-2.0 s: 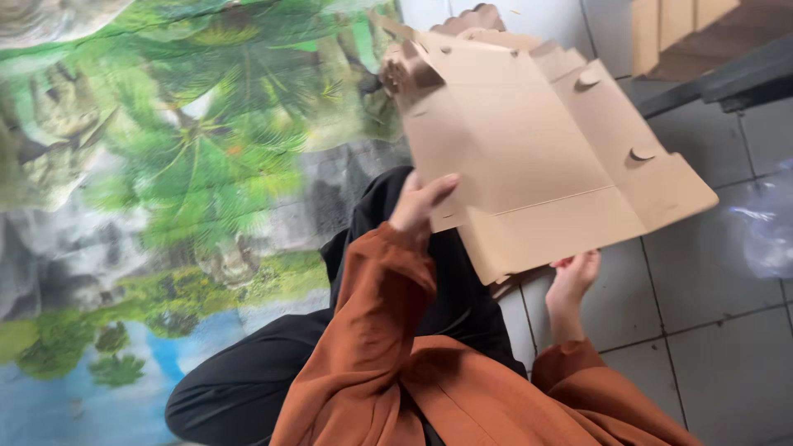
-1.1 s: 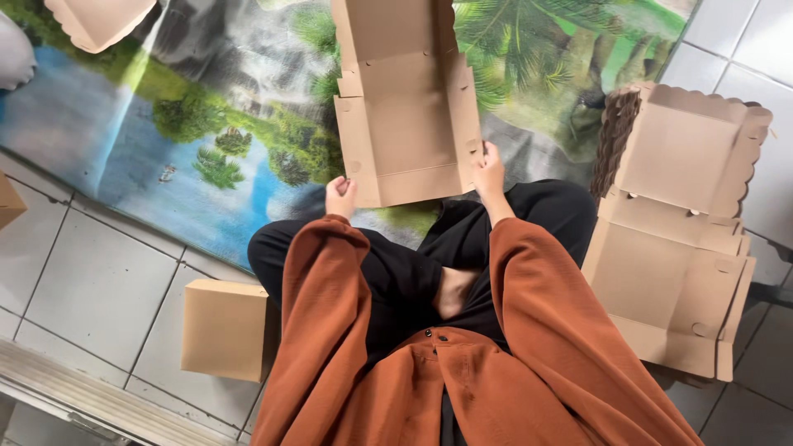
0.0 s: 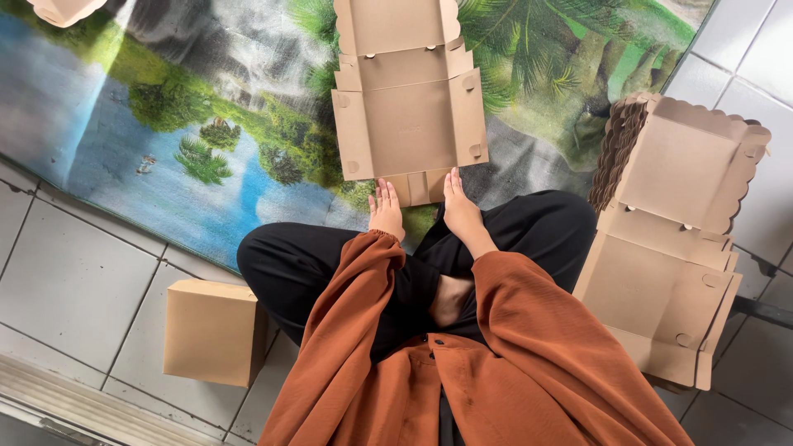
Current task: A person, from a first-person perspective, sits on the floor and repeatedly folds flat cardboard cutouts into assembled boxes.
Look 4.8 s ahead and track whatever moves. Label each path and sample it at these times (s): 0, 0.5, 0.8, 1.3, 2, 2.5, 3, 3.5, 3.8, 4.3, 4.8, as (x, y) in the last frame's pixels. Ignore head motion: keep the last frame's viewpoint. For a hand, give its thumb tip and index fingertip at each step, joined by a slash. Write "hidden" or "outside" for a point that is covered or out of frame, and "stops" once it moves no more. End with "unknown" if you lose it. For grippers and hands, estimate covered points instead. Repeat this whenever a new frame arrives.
brown cardboard box cutout: (404, 82) (403, 80) (405, 82) (403, 88) (406, 103) (408, 102) (413, 103) (413, 103) (412, 105) (369, 115) (373, 126)
left hand: (393, 228)/(389, 184) (395, 228)/(388, 183) (407, 206)/(381, 177) (353, 193)/(349, 196) (358, 204)/(348, 202) (424, 217)/(418, 189) (424, 221)/(418, 189) (397, 199)/(385, 172) (398, 217)/(397, 216) (431, 230)/(438, 216) (383, 197)/(388, 173)
right hand: (454, 209)/(449, 174) (452, 215)/(444, 183) (441, 203)/(442, 185) (480, 181)/(496, 174) (451, 189)/(437, 182) (439, 200)/(420, 171) (456, 212)/(450, 165) (439, 207)/(445, 180) (435, 198)/(461, 170) (470, 171)/(453, 160) (413, 227)/(409, 192)

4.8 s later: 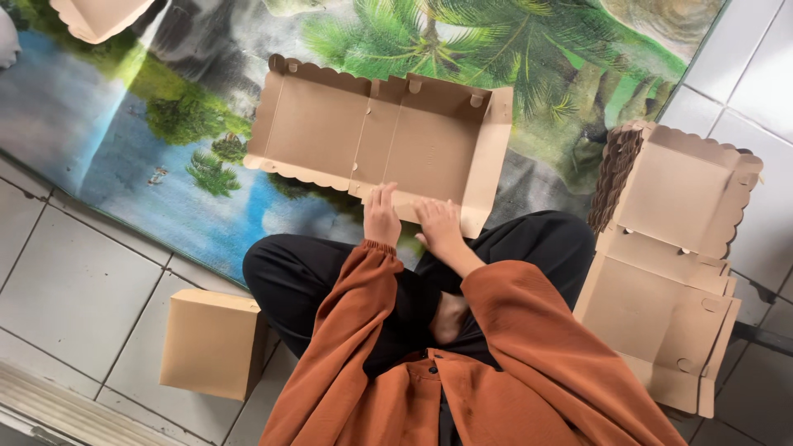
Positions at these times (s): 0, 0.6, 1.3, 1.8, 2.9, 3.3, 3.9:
brown cardboard box cutout: (382, 139) (389, 152) (390, 152) (390, 150) (438, 144) stops
left hand: (389, 207)/(395, 184) (414, 214)/(426, 199) (426, 208)/(436, 187) (419, 224)/(434, 186) (408, 221)/(415, 201) (417, 227)/(425, 209) (424, 211)/(432, 194)
right hand: (417, 238)/(414, 204) (462, 184)/(470, 152) (467, 217)/(455, 176) (488, 201)/(484, 168) (487, 191)/(486, 187) (446, 237)/(452, 218) (449, 220)/(436, 188)

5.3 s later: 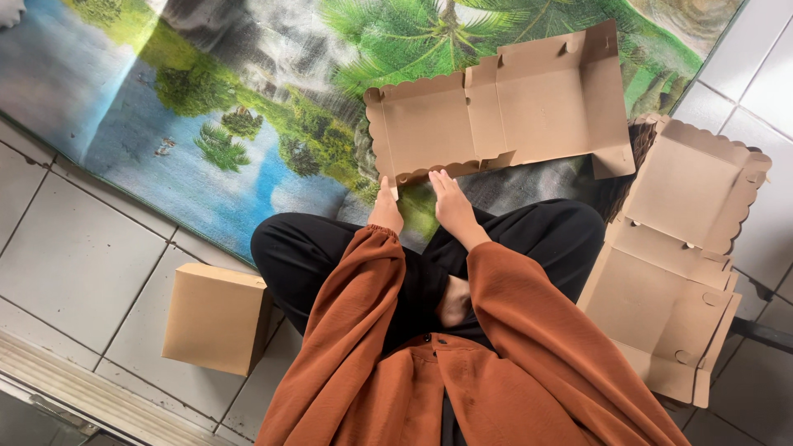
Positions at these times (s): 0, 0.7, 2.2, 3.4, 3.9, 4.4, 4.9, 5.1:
brown cardboard box cutout: (496, 114) (498, 114) (410, 96) (409, 89) stops
left hand: (393, 209)/(391, 184) (424, 205)/(415, 179) (449, 224)/(451, 211) (403, 234)/(399, 203) (410, 227)/(401, 195) (381, 199)/(374, 198) (391, 196)/(386, 196) (421, 204)/(410, 198)
right hand: (445, 200)/(430, 173) (458, 205)/(437, 173) (457, 184)/(465, 161) (471, 207)/(466, 192) (459, 200)/(464, 185) (481, 185)/(479, 177) (459, 193)/(460, 193) (458, 183)/(461, 187)

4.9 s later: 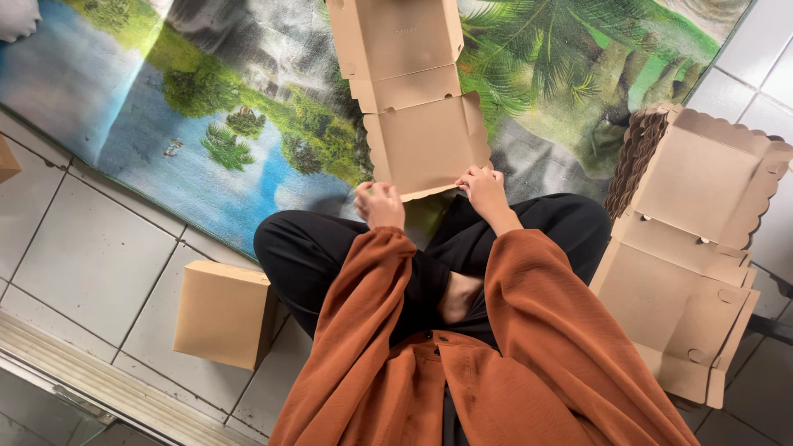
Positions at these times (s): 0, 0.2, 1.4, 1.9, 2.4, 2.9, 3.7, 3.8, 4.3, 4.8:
brown cardboard box cutout: (409, 84) (410, 82) (410, 83) (411, 84) (411, 74) (418, 89) (389, 143) stops
left hand: (391, 190)/(386, 191) (421, 198)/(410, 192) (418, 185)/(398, 183) (418, 184)/(398, 183) (406, 190)/(396, 184) (448, 217)/(445, 206) (410, 202)/(414, 178) (407, 204)/(410, 179) (414, 201)/(429, 180) (417, 208)/(429, 181)
right hand: (460, 187)/(460, 186) (459, 177)/(462, 180) (432, 207)/(416, 183) (470, 208)/(446, 178) (478, 187)/(467, 169) (461, 190)/(481, 175) (498, 159)/(494, 153) (453, 199)/(453, 200) (455, 211)/(436, 177) (481, 211)/(467, 179)

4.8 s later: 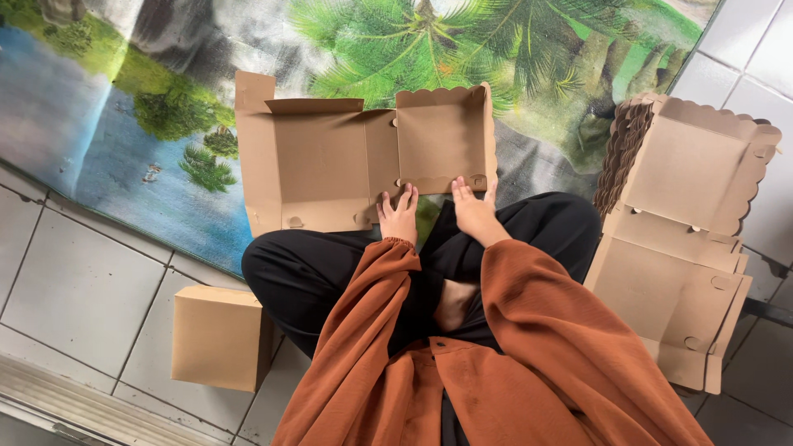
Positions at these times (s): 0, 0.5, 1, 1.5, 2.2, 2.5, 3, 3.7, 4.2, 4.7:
brown cardboard box cutout: (370, 154) (370, 153) (404, 138) (429, 128) (431, 123) (436, 123) (455, 127) (456, 122) (457, 124) (460, 117)
left hand: (405, 215)/(415, 188) (404, 225)/(413, 187) (383, 210)/(386, 187) (428, 217)/(428, 188) (428, 220)/(428, 189) (419, 208)/(426, 185) (386, 207)/(385, 190) (397, 217)/(401, 187) (414, 214)/(400, 186) (398, 191)/(371, 167)
right hand: (470, 214)/(454, 182) (464, 188)/(455, 171) (479, 167)/(476, 169) (461, 193)/(448, 188) (470, 188)/(453, 156) (471, 193)/(460, 157) (441, 226)/(427, 230) (427, 212)/(404, 188) (464, 200)/(442, 171) (446, 196)/(442, 178)

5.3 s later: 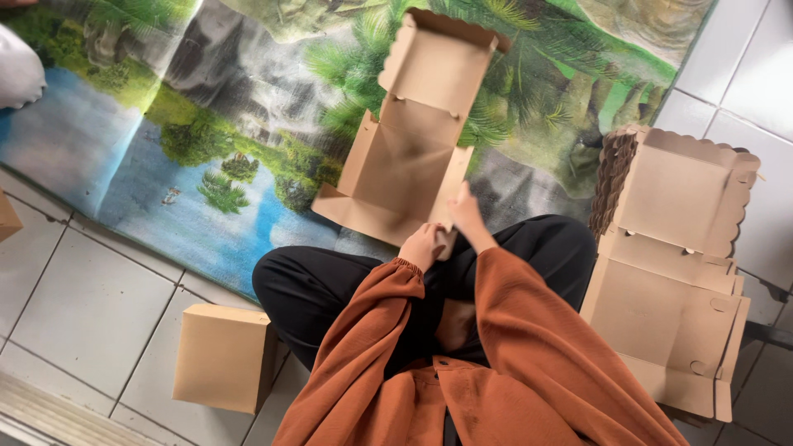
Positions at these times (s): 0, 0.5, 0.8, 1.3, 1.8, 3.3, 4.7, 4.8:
left hand: (443, 248)/(441, 229) (370, 222)/(354, 212) (416, 243)/(411, 229) (398, 251)/(394, 217) (405, 239)/(424, 217) (407, 220)/(413, 213) (434, 250)/(424, 214) (427, 249)/(419, 214)
right hand: (449, 198)/(466, 182) (493, 196)/(510, 189) (457, 240)/(463, 211) (453, 242)/(444, 223) (454, 238)/(439, 220) (489, 215)/(483, 179) (468, 229)/(443, 201) (486, 223)/(461, 193)

